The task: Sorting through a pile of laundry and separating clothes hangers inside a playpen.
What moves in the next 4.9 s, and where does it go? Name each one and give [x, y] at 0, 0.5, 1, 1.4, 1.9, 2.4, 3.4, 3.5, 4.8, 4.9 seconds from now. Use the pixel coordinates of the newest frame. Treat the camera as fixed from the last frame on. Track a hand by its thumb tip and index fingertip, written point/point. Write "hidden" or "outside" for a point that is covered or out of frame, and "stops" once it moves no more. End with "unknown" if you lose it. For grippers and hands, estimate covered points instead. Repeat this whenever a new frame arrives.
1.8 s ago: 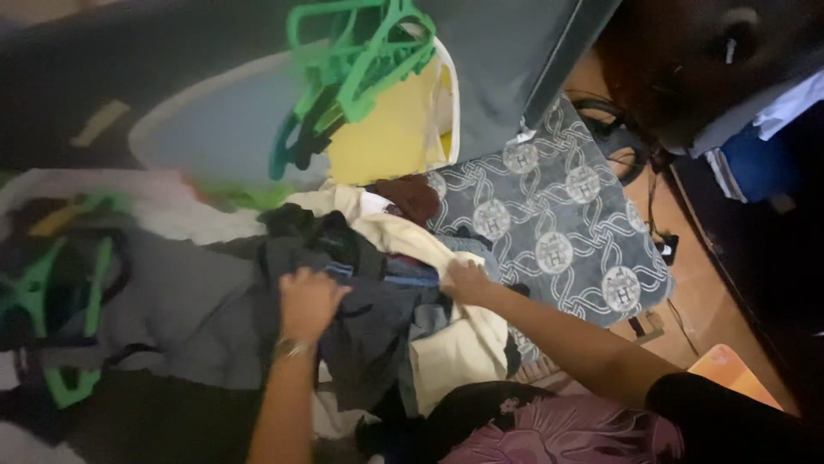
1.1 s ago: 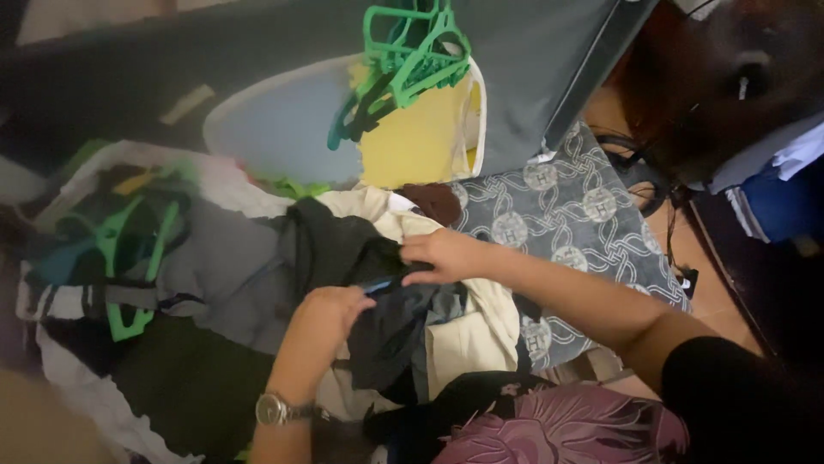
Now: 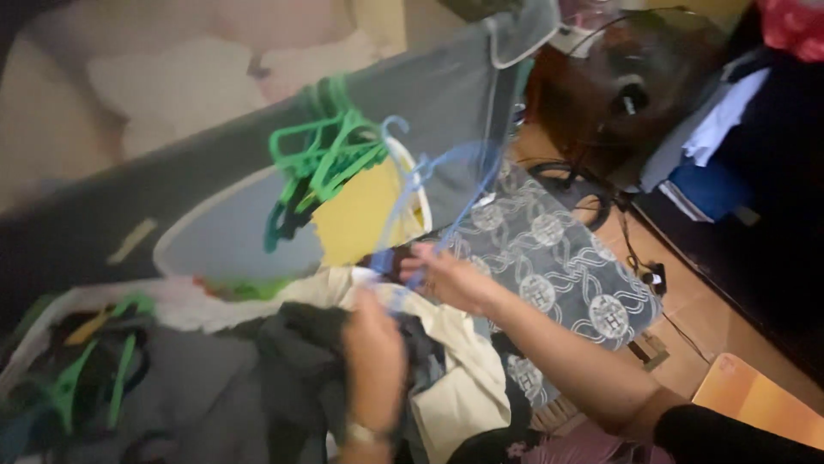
blue hanger: [425, 206] [361, 123] [355, 151] stops
green hanger: [90, 380] [90, 380] [90, 380] [69, 395] [381, 347] [372, 353] [420, 257] [432, 254] [418, 315] [425, 282]
gray top with dark trim: [187, 393] [187, 393] [187, 393] [194, 401] [305, 384] [342, 352] [392, 379] stops
left hand: [382, 302]/[380, 295] [344, 146]/[331, 130] [245, 395]/[235, 401] [113, 432]/[62, 447] [363, 421]/[355, 391] [351, 407]/[348, 398] [378, 301]/[381, 300] [389, 288]/[382, 282] [354, 270]/[361, 291] [349, 260]/[362, 276]
right hand: [437, 243]/[424, 250] [406, 253]/[387, 256] [370, 337]/[359, 347] [378, 351]/[372, 363] [378, 321]/[377, 281] [432, 241]/[430, 245] [492, 224]/[431, 235] [481, 247]/[444, 239] [427, 338]/[416, 365] [438, 328]/[425, 358]

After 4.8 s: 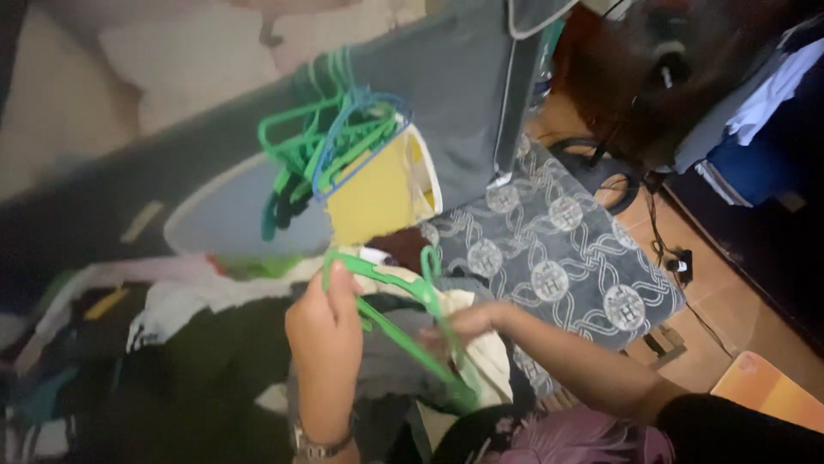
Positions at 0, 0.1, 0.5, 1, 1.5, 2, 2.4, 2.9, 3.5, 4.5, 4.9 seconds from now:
green hanger: [406, 316] [414, 282] [339, 91] [332, 142] stops
gray top with dark trim: [393, 367] [393, 367] [393, 367] [393, 367] [365, 365] [398, 375] [428, 383] stops
dark green and white shirt: [193, 380] [193, 380] [193, 380] [193, 380] [193, 380] outside [307, 387] [333, 359] [358, 370] [370, 347] [370, 347]
teal hanger: [49, 393] [49, 393] [49, 393] [49, 393] [49, 393] [225, 376] [369, 362] [328, 365] [227, 378] [360, 125] [329, 153]
left hand: [340, 268]/[349, 287] [333, 259]/[349, 273] [300, 81]/[299, 88] [351, 235]/[337, 228] [186, 396]/[158, 373] [390, 361]/[386, 362] [386, 412]/[384, 384] [346, 361]/[345, 360] [259, 400]/[269, 385] [346, 153]/[338, 125] [320, 312]/[310, 310]
right hand: [425, 329]/[414, 354] [438, 319]/[424, 348] [464, 242]/[447, 241] [396, 295]/[384, 295] [416, 343]/[409, 349] [375, 312]/[368, 283] [387, 302]/[374, 294] [345, 312]/[344, 299] [353, 347]/[333, 333] [406, 287]/[399, 242] [370, 379]/[337, 356]

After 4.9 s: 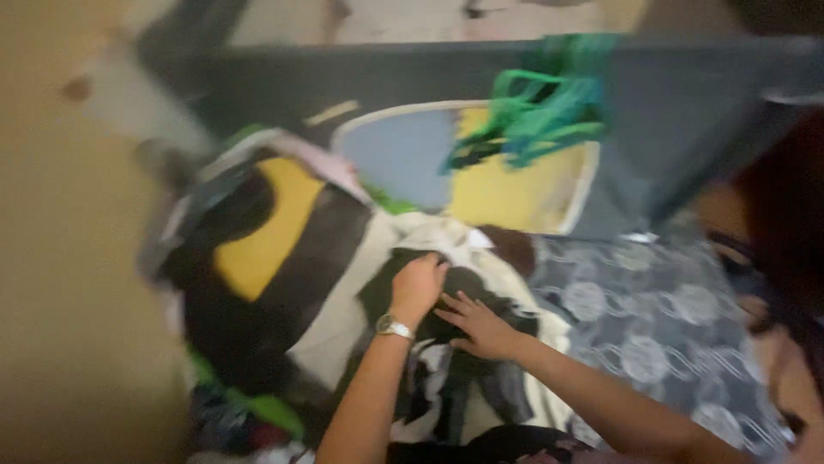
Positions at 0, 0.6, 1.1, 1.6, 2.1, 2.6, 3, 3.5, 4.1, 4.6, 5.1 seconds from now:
black, yellow and white shirt: [283, 271] [283, 270] [297, 282] [415, 306] [412, 311] [417, 331] stops
black hanger: [225, 206] [207, 198] [290, 229] [401, 270] [553, 327] [538, 272] [579, 210] [558, 118] [560, 125] stops
beige hanger: hidden hidden [272, 245] [333, 255] [333, 255] [333, 255] [333, 255] [333, 255] [333, 255] [333, 255] [314, 275]
plain black garment: hidden hidden [248, 245] [326, 261] stops
black The 1975 T-shirt: hidden hidden [269, 236] [269, 236] [269, 236] [269, 236] [269, 236] [269, 236] [269, 236] [257, 232] [284, 260]
left hand: [446, 263]/[434, 258] [212, 244]/[172, 225] [294, 260]/[289, 258] [458, 356]/[458, 333] [476, 354]/[483, 345] [483, 239]/[518, 271] [542, 196]/[544, 213] [545, 143]/[534, 149] [328, 275]/[326, 258] [235, 233]/[228, 226] [327, 278]/[326, 278]
right hand: [454, 346]/[434, 311] [440, 351]/[431, 324] [434, 345]/[432, 318] [533, 277]/[547, 250] [527, 269]/[522, 254] [568, 294]/[571, 288] [608, 258]/[616, 242] [535, 251]/[540, 229] [459, 377]/[445, 341] [462, 377]/[451, 344] [460, 372]/[454, 342]

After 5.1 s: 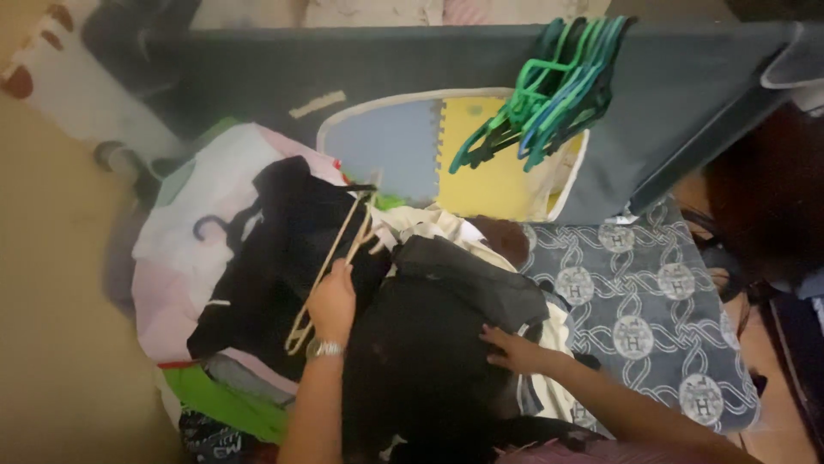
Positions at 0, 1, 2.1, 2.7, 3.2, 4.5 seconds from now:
beige hanger: [335, 271] [475, 283] [517, 231] [577, 261] [659, 78] [588, 87]
plain black garment: [341, 258] [514, 310] [513, 334] [524, 331] stops
black The 1975 T-shirt: [264, 271] [264, 271] [264, 271] [264, 271] [264, 271] [370, 263]
left hand: [352, 273]/[349, 274] [465, 314]/[472, 317] [507, 261]/[524, 280] [515, 230]/[574, 257] [585, 95]/[586, 107] [414, 279]/[413, 268]
right hand: [489, 359]/[479, 329] [558, 302]/[542, 293] [524, 275]/[509, 261] [641, 294]/[645, 286] [639, 236]/[680, 199] [483, 289]/[483, 267]

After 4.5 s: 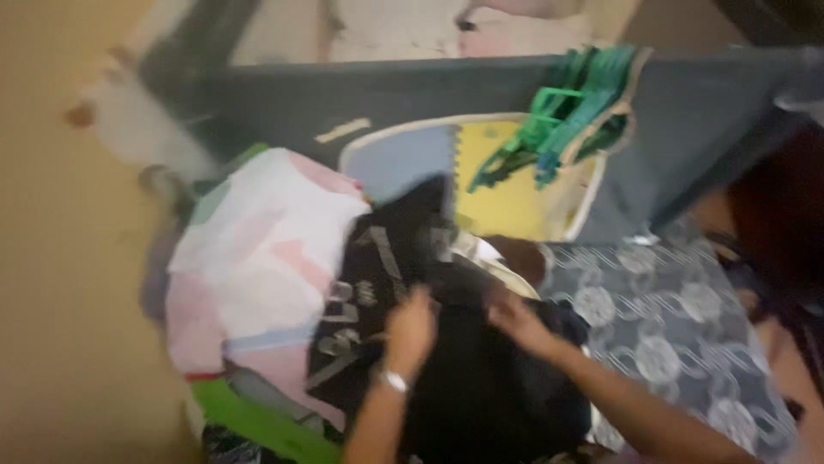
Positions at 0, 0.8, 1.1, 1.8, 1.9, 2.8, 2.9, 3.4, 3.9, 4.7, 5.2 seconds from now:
black The 1975 T-shirt: [380, 290] [461, 342] [437, 344] [542, 385] stops
black hanger: hidden [577, 314] [656, 364] [637, 263] [623, 285] [605, 123] stops
white and pink jersey: [257, 264] [257, 264] [257, 264] [257, 264] [257, 264] [257, 264] [257, 264] [298, 264] [283, 261] [436, 315] [446, 323]
mint green hanger: [205, 191] [205, 191] [205, 191] [205, 191] [205, 191] [205, 191] [205, 191] [205, 191] [205, 191] [525, 327] [517, 342]
left hand: [423, 308]/[422, 297] [523, 357]/[517, 329] [526, 395]/[544, 371] [530, 265]/[554, 273] [531, 247]/[563, 273] [567, 201]/[555, 201] [530, 261]/[514, 258] [282, 321]/[269, 325] [208, 257]/[180, 251] [518, 360]/[505, 319] [514, 335]/[507, 329]
right hand: [493, 318]/[494, 296] [556, 267]/[560, 257] [544, 271]/[545, 266] [628, 308]/[627, 298] [638, 315]/[639, 302] [496, 393]/[474, 354] [494, 377]/[482, 349] [484, 371]/[464, 340] [479, 372]/[458, 344] [517, 317]/[516, 302] [523, 325]/[527, 310]

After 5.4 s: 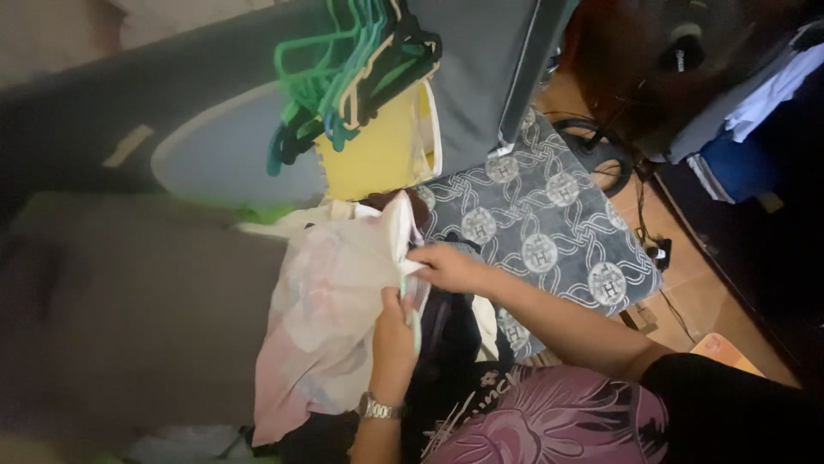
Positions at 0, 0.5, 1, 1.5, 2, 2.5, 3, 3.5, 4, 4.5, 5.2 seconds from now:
white and pink jersey: [335, 309] [339, 301] [349, 313] [360, 329] stops
mint green hanger: [409, 309] [415, 297] [449, 285] [428, 200] [467, 189] [419, 58] [381, 79] stops
gray-brown shirt: [129, 316] [129, 316] [129, 316] [129, 316] [129, 316] [129, 316] [129, 316] [127, 328] [278, 304] [284, 309] [305, 302]
black hanger: hidden hidden hidden hidden hidden hidden outside outside [376, 336] [435, 268] [371, 298]
left hand: [406, 295]/[399, 294] [406, 291]/[403, 288] [433, 325]/[426, 307] [373, 225]/[396, 233] [412, 198]/[418, 208] [392, 63]/[396, 67] [221, 313]/[218, 321] [186, 347]/[185, 352] [317, 355]/[286, 346] [381, 342]/[358, 298] [355, 366]/[345, 359]
right hand: [412, 277]/[407, 268] [407, 246]/[417, 249] [434, 240]/[439, 240] [471, 250]/[444, 243] [439, 244]/[440, 233] [396, 269]/[381, 240] [385, 350]/[361, 327] [376, 327]/[363, 318] [314, 272]/[309, 273] [358, 248]/[352, 232] [388, 219]/[386, 209]

